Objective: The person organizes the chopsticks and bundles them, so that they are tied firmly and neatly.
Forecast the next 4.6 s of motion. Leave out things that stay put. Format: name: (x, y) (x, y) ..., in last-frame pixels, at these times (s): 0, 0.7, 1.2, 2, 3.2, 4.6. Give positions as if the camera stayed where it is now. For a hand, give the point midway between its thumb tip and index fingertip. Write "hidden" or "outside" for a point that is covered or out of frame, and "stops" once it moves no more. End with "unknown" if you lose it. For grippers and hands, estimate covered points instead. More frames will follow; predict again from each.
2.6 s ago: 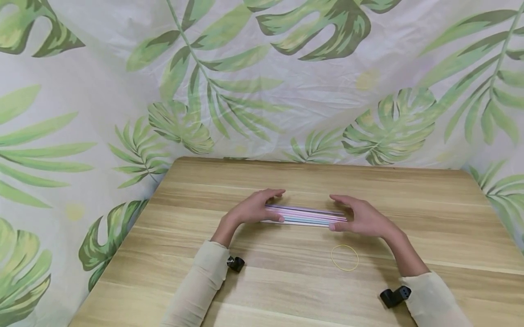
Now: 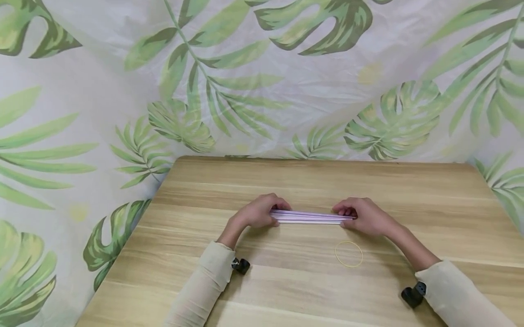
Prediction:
bunch of pastel chopsticks: (310, 217) (311, 218) (312, 219) (312, 220) (313, 221) (318, 209)

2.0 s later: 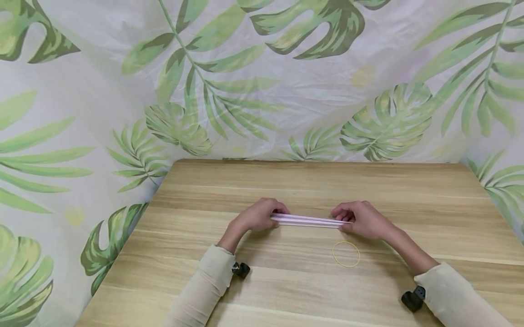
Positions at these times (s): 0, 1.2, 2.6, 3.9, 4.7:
bunch of pastel chopsticks: (309, 221) (310, 221) (315, 209) stops
left hand: (273, 219) (274, 218) (275, 209) (280, 208) (284, 207)
right hand: (325, 222) (324, 223) (330, 210) (329, 210) (325, 210)

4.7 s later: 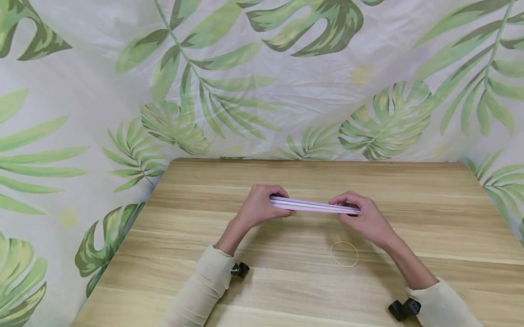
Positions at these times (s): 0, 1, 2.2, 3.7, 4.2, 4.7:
right hand: (323, 210) (321, 211) (322, 202) (327, 205) (331, 209) (334, 208)

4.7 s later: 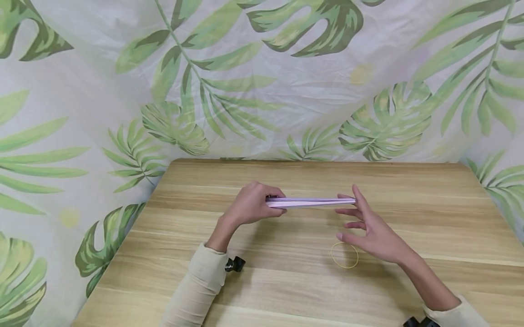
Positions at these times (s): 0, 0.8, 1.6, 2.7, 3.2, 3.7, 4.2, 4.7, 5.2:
bunch of pastel chopsticks: (311, 202) (309, 200) (308, 198) (308, 194) (313, 201) (319, 210) (307, 199) stops
left hand: (275, 208) (275, 207) (275, 205) (275, 204) (279, 208) (285, 213) (275, 206) stops
right hand: (334, 209) (331, 209) (333, 207) (333, 205) (332, 202) (324, 210) (335, 204) (335, 221) (332, 236)

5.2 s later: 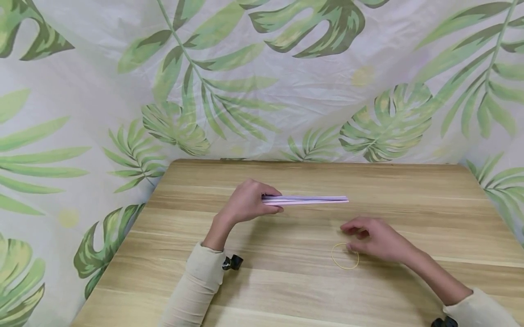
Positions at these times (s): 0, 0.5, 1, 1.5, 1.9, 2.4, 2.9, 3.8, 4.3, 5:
bunch of pastel chopsticks: (305, 200) (306, 201) (307, 201) (306, 202) (307, 202) (308, 204) (311, 207) (314, 207) (312, 199) (312, 198)
yellow rubber band: (345, 255) (345, 255) (345, 256) (346, 256) (347, 249) (352, 250) (359, 230) (351, 208) (348, 206) (346, 207)
right hand: (333, 237) (332, 244) (332, 242) (333, 242) (338, 232) (341, 233) (346, 215) (338, 198) (343, 210) (333, 219)

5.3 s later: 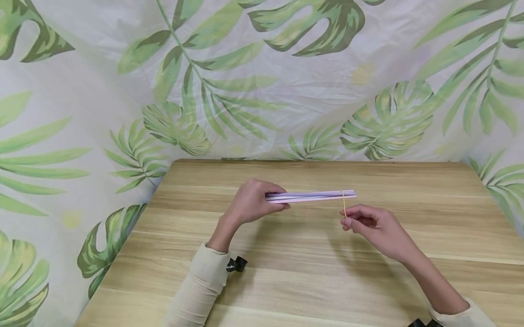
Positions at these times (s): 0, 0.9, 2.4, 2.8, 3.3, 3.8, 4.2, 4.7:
bunch of pastel chopsticks: (310, 196) (309, 194) (313, 193) (317, 189) (318, 196) (322, 206) (324, 210) (322, 206)
yellow rubber band: (345, 206) (344, 213) (344, 220) (346, 213) (358, 209) (358, 211) (349, 220) (348, 217)
left hand: (278, 203) (276, 201) (282, 205) (282, 200) (282, 202) (284, 210) stops
right hand: (333, 218) (332, 219) (327, 217) (328, 212) (343, 199) (339, 203) (329, 216) (334, 215)

